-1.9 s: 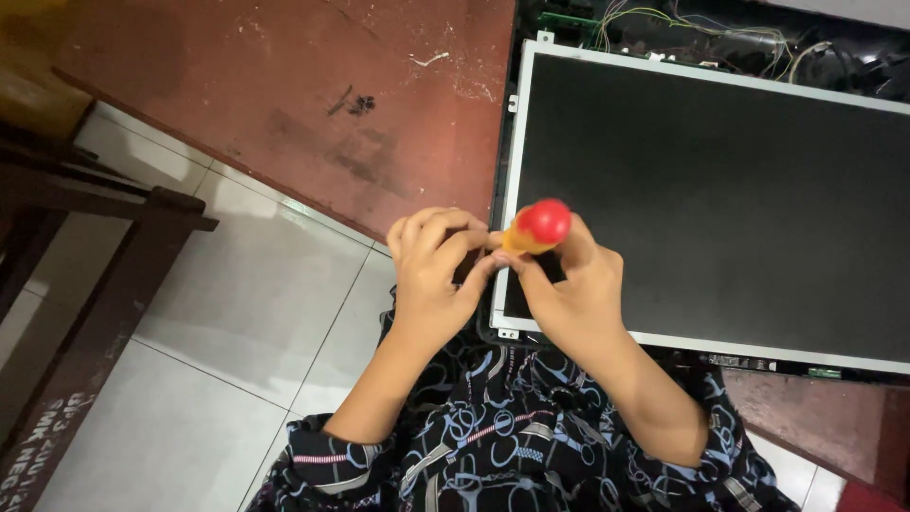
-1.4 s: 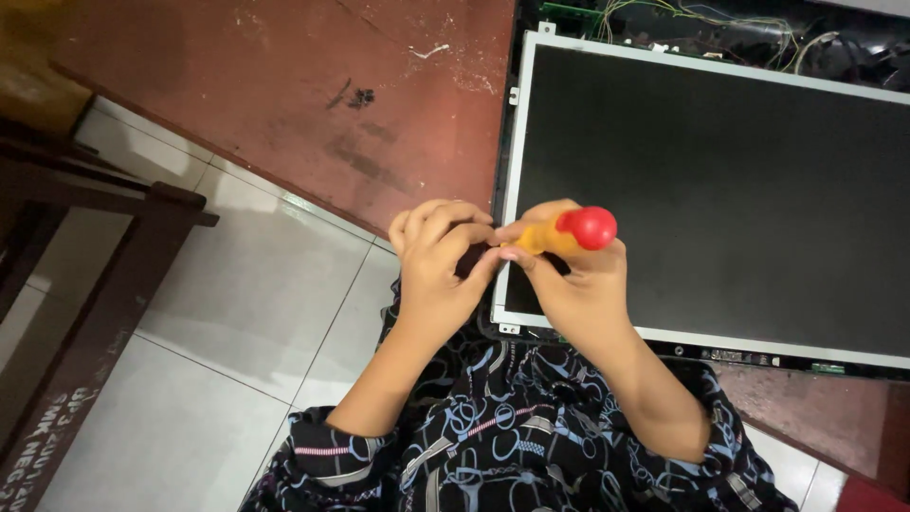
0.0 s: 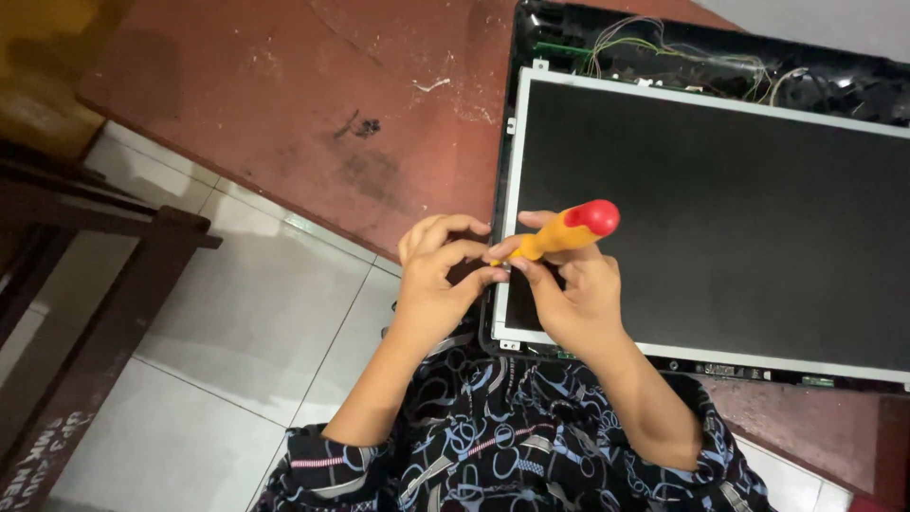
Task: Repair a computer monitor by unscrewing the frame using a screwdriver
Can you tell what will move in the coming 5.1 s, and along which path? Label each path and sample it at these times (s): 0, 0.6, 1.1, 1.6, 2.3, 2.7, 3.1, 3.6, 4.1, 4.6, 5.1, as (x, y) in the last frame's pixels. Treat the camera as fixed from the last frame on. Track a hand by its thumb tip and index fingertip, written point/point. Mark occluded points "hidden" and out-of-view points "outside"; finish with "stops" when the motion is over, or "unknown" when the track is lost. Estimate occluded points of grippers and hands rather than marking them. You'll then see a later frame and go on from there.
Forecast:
yellow screwdriver with red cap: (550, 239) (616, 239) (563, 183) (541, 170) (567, 142) (654, 63) (596, 71) (560, 72) (549, 68) (545, 60) (527, 61)
left hand: (513, 275)/(496, 263) (516, 250)/(497, 254) (357, 109)/(354, 105) (354, 112)/(360, 115) (345, 90)/(356, 99) (344, 86)/(349, 76) (355, 86)/(359, 78) (351, 83)/(353, 64) (581, 60)/(569, 9) (585, 58)/outside (527, 85)/(531, 71)
right hand: (514, 256)/(523, 212) (561, 248)/(580, 219) (542, 238)/(543, 189) (523, 227)/(531, 178) (541, 204)/(551, 155) (611, 90)/(593, 99) (562, 96)/(582, 68) (536, 100)/(534, 93) (556, 139)/(531, 102) (536, 115)/(529, 91) (523, 109)/(514, 88)

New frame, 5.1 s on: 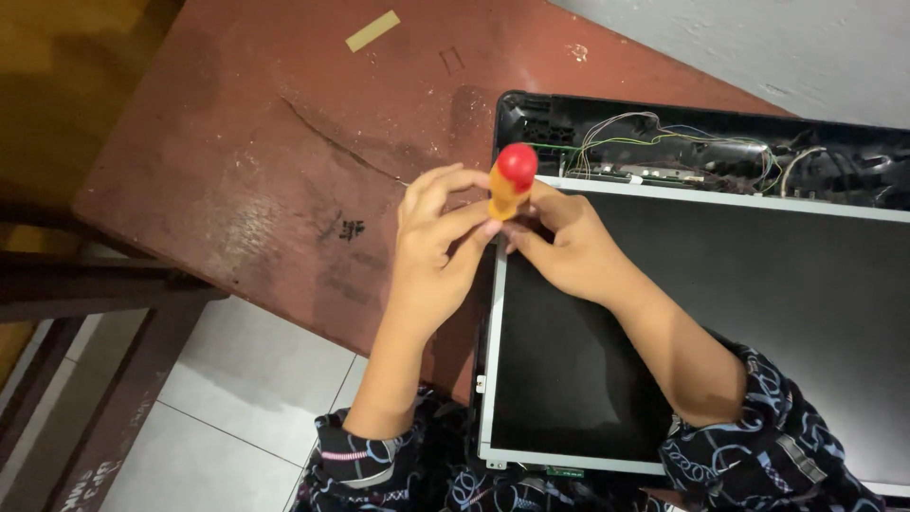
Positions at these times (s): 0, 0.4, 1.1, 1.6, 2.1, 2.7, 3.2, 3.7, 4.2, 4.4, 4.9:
yellow screwdriver with red cap: (508, 191) (498, 205) (516, 206) (524, 203) (499, 212) (522, 227) (515, 191) (552, 162) (521, 184) (510, 195) (541, 184)
left hand: (506, 223)/(509, 209) (527, 228)/(493, 208) (513, 226)/(513, 214) (503, 221)/(504, 212) (524, 230)/(496, 225) (524, 238)/(502, 229) (514, 225)/(504, 212) (495, 247)/(487, 228) (500, 240)/(492, 232) stops
right hand: (507, 229)/(496, 212) (510, 229)/(501, 225) (510, 229)/(494, 221) (507, 231)/(499, 232) (502, 242)/(503, 234) (507, 240)/(501, 235) (499, 238)/(505, 241) (501, 222)/(497, 212) stops

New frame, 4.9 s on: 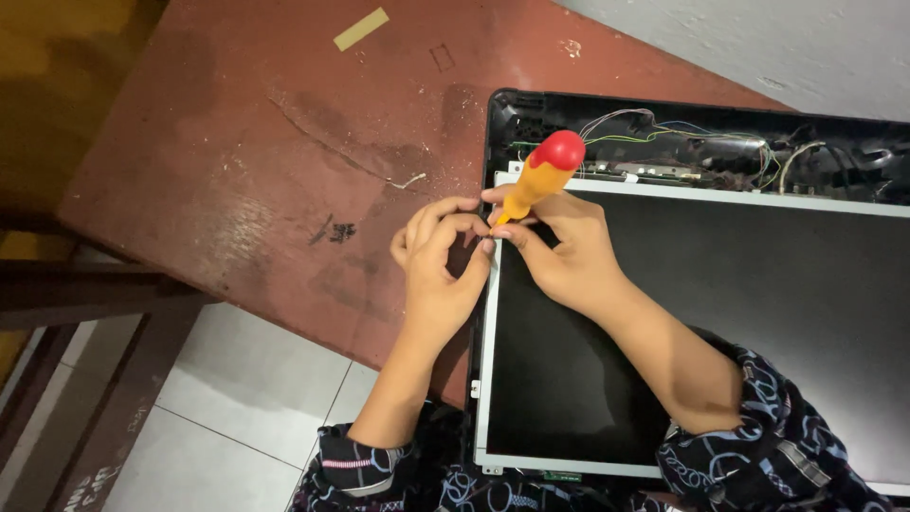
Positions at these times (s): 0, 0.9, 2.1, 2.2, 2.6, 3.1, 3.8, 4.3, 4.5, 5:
yellow screwdriver with red cap: (532, 185) (605, 132) (605, 150) (614, 147) (648, 52) (582, 113) (601, 111) (591, 133) (588, 112) (582, 123)
small dark screw: hidden (460, 234) (329, 236) (331, 234) hidden hidden hidden hidden hidden hidden
left hand: (497, 243)/(489, 235) (452, 239)/(446, 235) (325, 245)/(324, 236) (324, 243)/(320, 229) (300, 242)/(285, 220) (549, 23)/outside (583, 125)/(610, 85) (598, 175)/(597, 126) (565, 129)/(593, 104) (565, 133)/(594, 57)
right hand: (492, 229)/(491, 219) (545, 184)/(546, 164) (550, 190)/(558, 169) (560, 179)/(571, 162) (578, 103)/(585, 87) (559, 171)/(541, 155) (562, 168)/(561, 152) (544, 170)/(551, 143) (553, 167)/(553, 149) (548, 171)/(540, 158)

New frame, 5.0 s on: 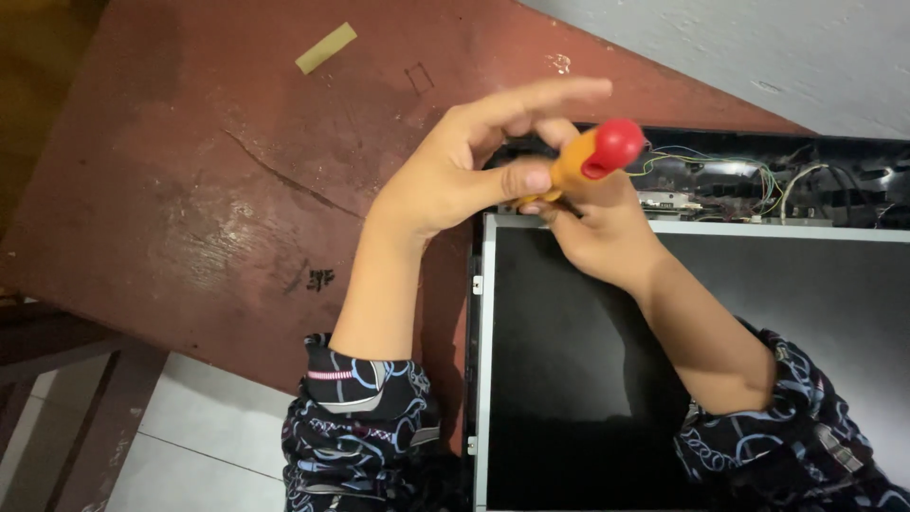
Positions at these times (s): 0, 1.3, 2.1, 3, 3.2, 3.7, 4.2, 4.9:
yellow screwdriver with red cap: (574, 166) (559, 143) (567, 186) (587, 183) (570, 170) (568, 158) (575, 161) (689, 84)
left hand: (558, 192)/(589, 106) (592, 210)/(561, 146) (568, 228)/(597, 189) (563, 196)/(584, 185) (576, 228)/(569, 177) (576, 223)/(569, 179) (567, 221)/(575, 180) (560, 217)/(552, 162)
right hand: (537, 206)/(529, 196) (532, 211)/(533, 165) (528, 205)/(522, 171) (534, 210)/(524, 203) (531, 215)/(528, 196) (528, 210)/(531, 194) (532, 208)/(522, 203) (608, 140)/(609, 125)

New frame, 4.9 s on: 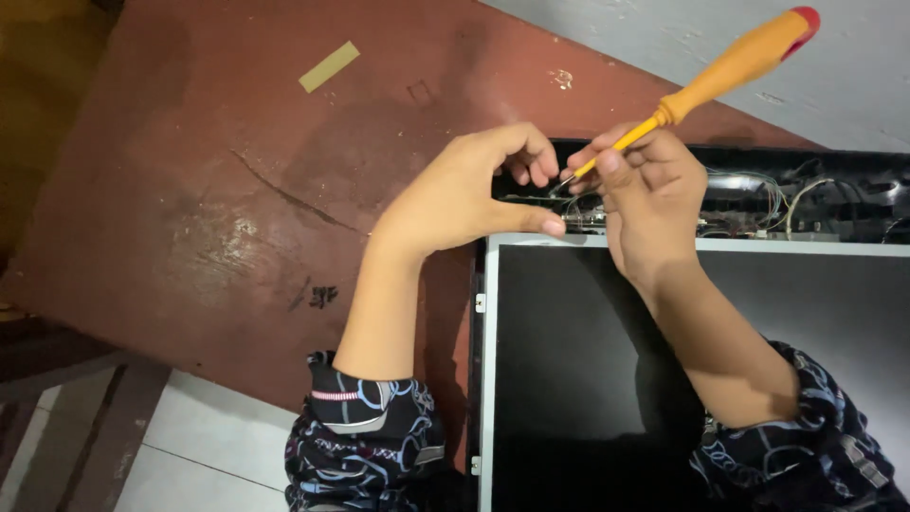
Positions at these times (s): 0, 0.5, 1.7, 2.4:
yellow screwdriver with red cap: (682, 102) (696, 101) (657, 108) (643, 118)
small dark screw: (553, 191) (560, 188) (279, 320) (282, 316)
left hand: (554, 236)/(545, 181) (554, 194)/(560, 184) (280, 331)/(269, 324) (282, 326)/(275, 319)
right hand: (602, 158)/(603, 142) (625, 145)/(623, 130) (568, 164)/(570, 149) (575, 162)/(578, 150)

